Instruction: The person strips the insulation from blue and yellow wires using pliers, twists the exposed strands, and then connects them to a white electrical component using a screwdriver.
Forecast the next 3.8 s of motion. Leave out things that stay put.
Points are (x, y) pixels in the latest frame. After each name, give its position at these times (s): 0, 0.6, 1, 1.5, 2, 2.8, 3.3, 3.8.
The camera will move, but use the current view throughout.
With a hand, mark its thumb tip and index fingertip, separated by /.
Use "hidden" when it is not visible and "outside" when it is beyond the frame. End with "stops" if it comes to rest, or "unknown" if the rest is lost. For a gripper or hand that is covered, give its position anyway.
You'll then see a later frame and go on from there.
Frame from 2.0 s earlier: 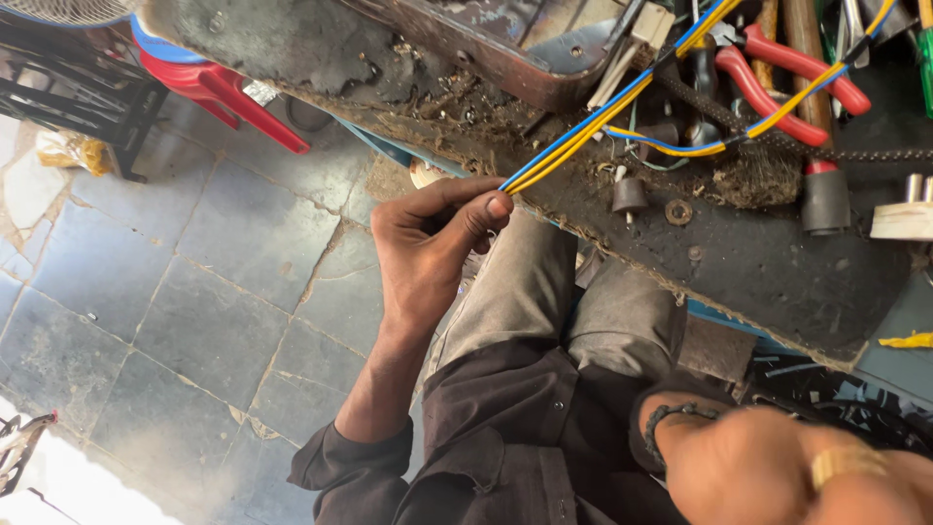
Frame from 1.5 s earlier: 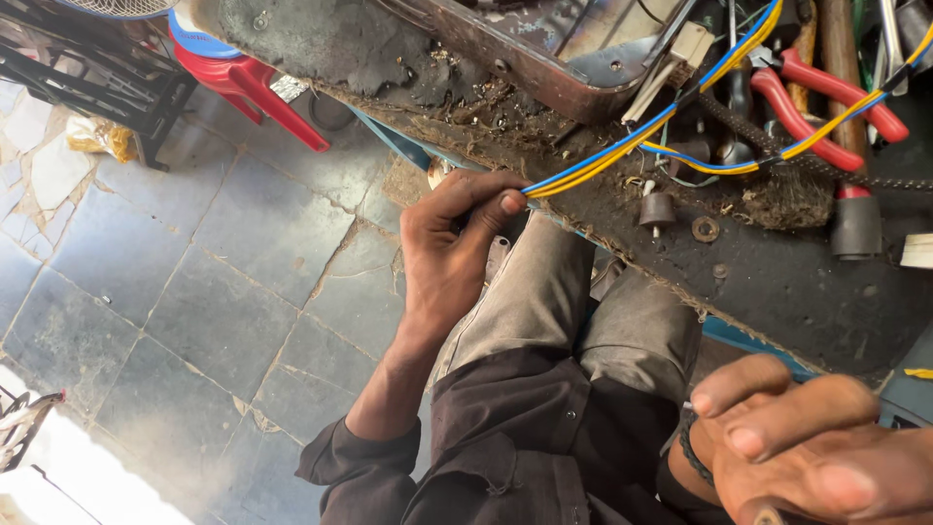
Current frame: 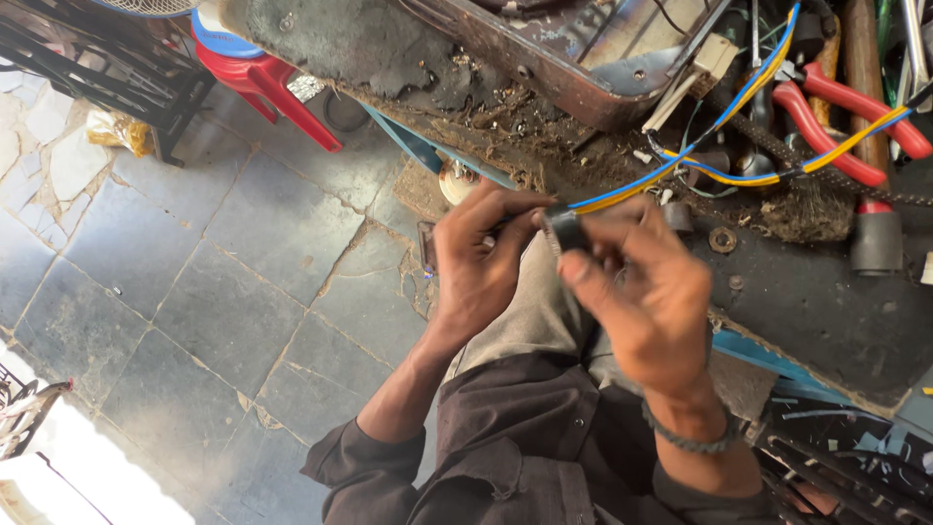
blue and yellow wire bundle: (685, 155) (739, 97) (733, 116) (747, 99) (683, 114) (681, 120) outside (695, 116)
black electrical tape roll: (564, 233) (561, 199) (543, 201) (551, 235) (539, 232) (564, 208) (473, 405) hidden
left hand: (534, 219)/(540, 206) (547, 239)/(537, 234) (529, 207)/(506, 255) (539, 232)/(540, 207) (516, 217)/(517, 212) (542, 187)/(554, 153) outside (551, 210)/(547, 175)
right hand: (570, 271)/(570, 243) (582, 229)/(587, 219) (561, 236)/(558, 227) (566, 211)/(568, 206) (583, 208)/(599, 192) (544, 206)/(539, 202) (570, 201)/(568, 195) (606, 171)/(591, 184)

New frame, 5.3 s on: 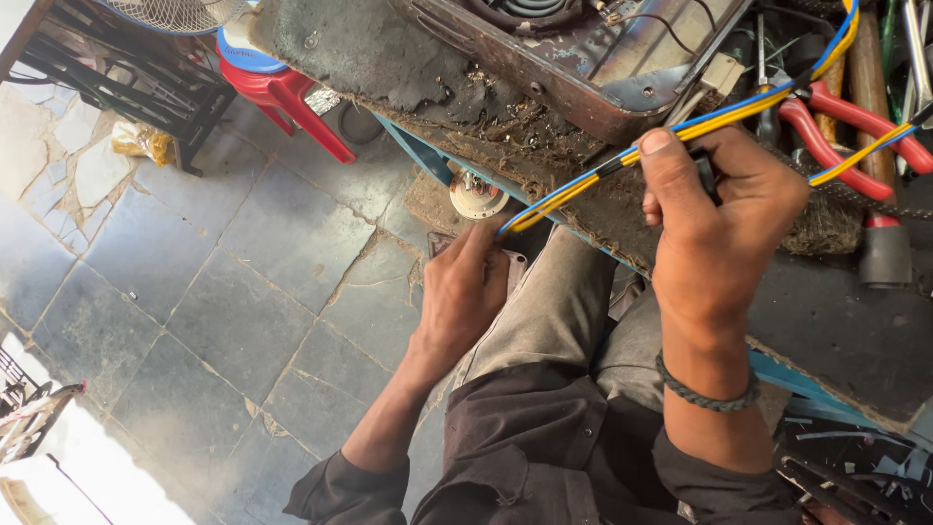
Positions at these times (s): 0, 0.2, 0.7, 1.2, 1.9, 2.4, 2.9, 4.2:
blue and yellow wire bundle: (722, 117) (733, 115) (746, 129) (734, 135) (723, 120) (720, 128) (772, 150) (751, 136)
black electrical tape roll: (706, 175) (721, 167) (718, 179) (715, 191) (699, 189) hidden hidden (612, 238)
left hand: (500, 250)/(510, 221) (496, 256)/(512, 239) (448, 245)/(466, 264) (482, 258)/(492, 254) (544, 253)/(556, 227) (519, 244)/(530, 235) (562, 245)/(571, 235) (532, 212)/(531, 189)
right hand: (650, 134)/(639, 171) (670, 131)/(657, 163) (686, 143)/(671, 159) (672, 151)/(661, 174) (647, 144)/(646, 166) (689, 165)/(667, 181) (792, 347)/(746, 312) (638, 260)/(625, 244)

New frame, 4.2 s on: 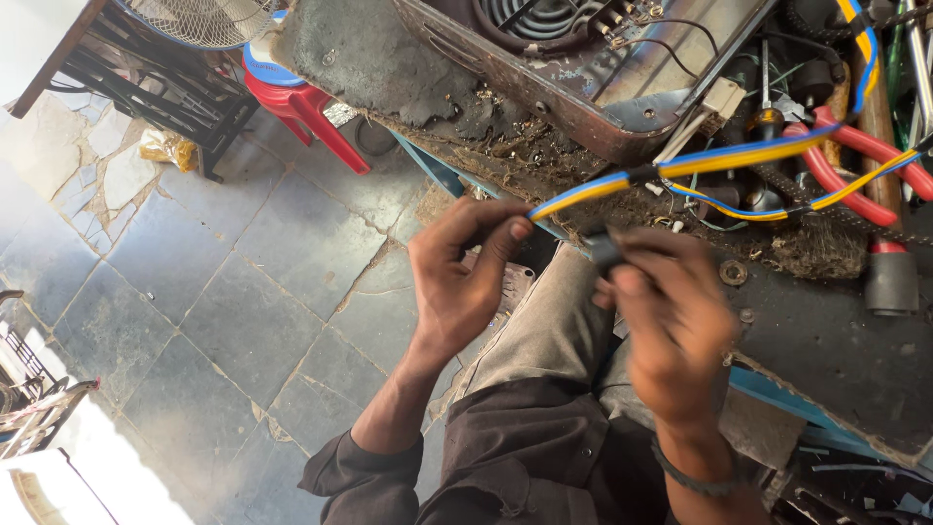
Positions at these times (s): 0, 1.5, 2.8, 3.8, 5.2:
blue and yellow wire bundle: (736, 156) (734, 181) (794, 194) (755, 186) hidden
black electrical tape roll: (604, 252) (563, 219) (547, 224) (571, 242) hidden
left hand: (526, 225)/(526, 203) (560, 254)/(555, 245) (565, 232)/(545, 202) (547, 227)/(546, 213) unknown
right hand: (629, 274)/(617, 258) (560, 229)/(575, 219) (583, 231)/(587, 229) (597, 240)/(631, 239) (616, 146)/(626, 168)

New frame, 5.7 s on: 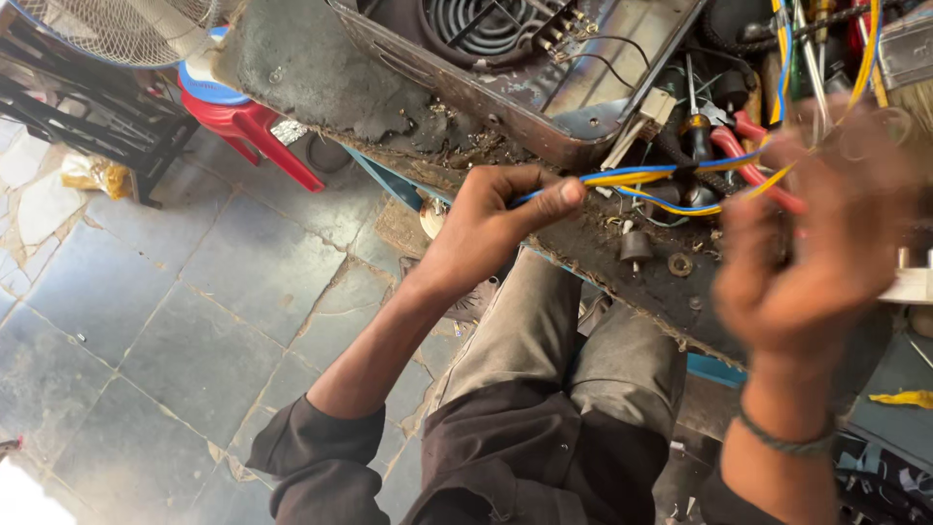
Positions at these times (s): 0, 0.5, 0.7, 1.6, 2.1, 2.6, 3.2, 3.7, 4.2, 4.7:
blue and yellow wire bundle: (714, 166) (730, 132) (719, 128) (723, 178) (728, 185) (727, 176) (734, 162) (736, 165) (769, 147) (759, 151)
red-handled cutting pliers: (746, 149) (746, 149) (746, 149) (746, 149) (746, 149) (772, 140) outside (791, 269) (732, 250) (705, 240)
left hand: (583, 195)/(580, 209) (591, 216)/(584, 163) (611, 210)/(616, 187) (587, 177)/(637, 163) (572, 158)/(631, 151) (596, 147)/(634, 129) (572, 122)/(614, 100) (632, 175)/(640, 165) (679, 192)/(698, 178) (675, 183)/(690, 167)
right hand: (731, 201)/(758, 162) (640, 203)/(626, 201) (648, 204)/(625, 202) (580, 238)/(578, 235) (809, 191)/(859, 144) (757, 185)/(813, 87) (907, 217)/outside (724, 268)/(736, 237) (701, 256)/(749, 185) (666, 236)/(692, 232)

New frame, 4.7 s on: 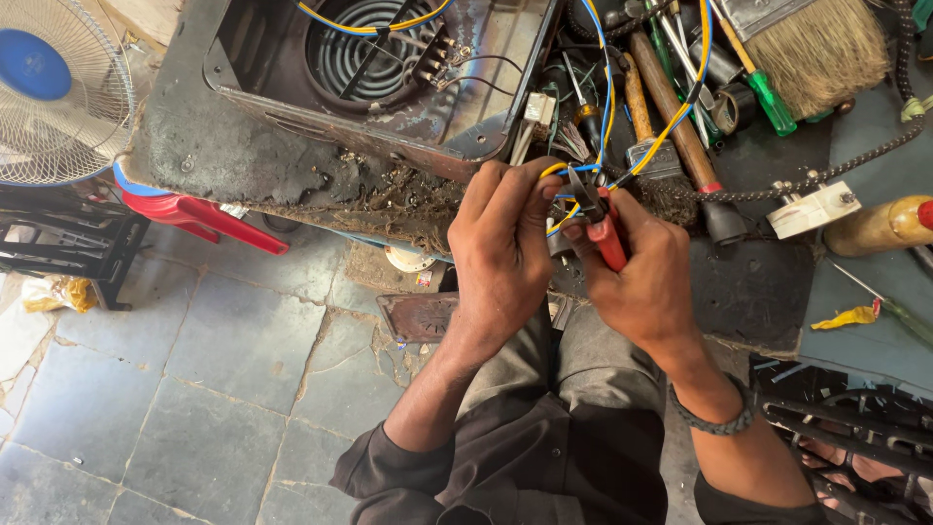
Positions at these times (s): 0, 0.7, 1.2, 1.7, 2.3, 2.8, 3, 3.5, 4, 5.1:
blue and yellow wire bundle: (604, 139) (608, 151) (610, 146) (618, 148) (619, 150) (618, 148) (618, 150) (615, 146) (634, 122) (626, 145)
red-handled cutting pliers: (598, 222) (635, 201) (649, 224) (627, 233) (586, 258) (591, 257) (591, 258) (587, 262) (748, 253) (664, 263)
left hand: (547, 182)/(554, 165) (516, 173)/(556, 161) (522, 185)/(552, 160) (503, 171)/(551, 170) (529, 195)/(566, 184) (542, 199)/(571, 191) (543, 199)/(573, 193) (547, 204)/(573, 194) (543, 225)/(570, 203) (562, 243)/(584, 278)
right hand: (566, 226)/(587, 217) (609, 226)/(588, 227) (619, 266)/(587, 239) (606, 291)/(569, 259) (590, 297)/(557, 293) (589, 292)/(557, 292) (586, 291)/(555, 292) (571, 277)/(569, 299) (642, 259)/(641, 250) (592, 253)/(610, 238)

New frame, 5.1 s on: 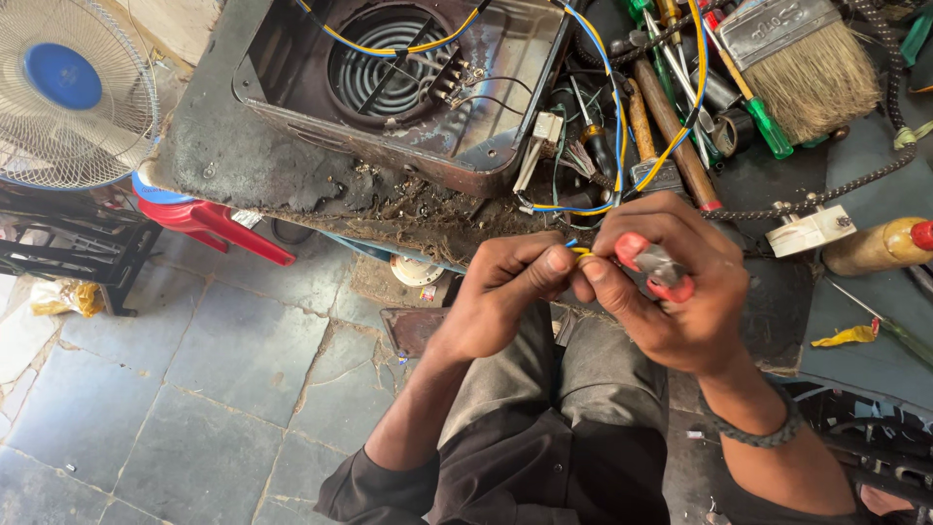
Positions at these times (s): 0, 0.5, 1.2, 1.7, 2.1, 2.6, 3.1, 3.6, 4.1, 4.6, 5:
blue and yellow wire bundle: (621, 160) (620, 166) (620, 162) (605, 162) (604, 159) (603, 163) (611, 162) (594, 162) (596, 167) (599, 170) (604, 162)
red-handled cutting pliers: (656, 268) (677, 272) (686, 198) (629, 248) (623, 256) (629, 244) (614, 233) (601, 264) (633, 246) (615, 242) (597, 252)
left hand: (560, 251)/(581, 285) (565, 260)/(587, 306) (571, 257)/(578, 248) (569, 254)/(571, 230) (571, 258)/(572, 236) (569, 249)/(570, 240) (559, 227)/(556, 217) (533, 235)/(550, 223) (566, 247)/(564, 239) (559, 240)/(568, 236) (549, 226)/(543, 221)
right hand: (588, 260)/(606, 246) (600, 277)/(601, 253) (632, 228)/(627, 219) (626, 266)/(620, 196) (629, 259)/(621, 224) (627, 227)/(639, 179) (620, 229)/(630, 180) (594, 275)/(600, 218) (623, 218)/(641, 161) (608, 219)/(624, 159) (599, 252)/(596, 183)

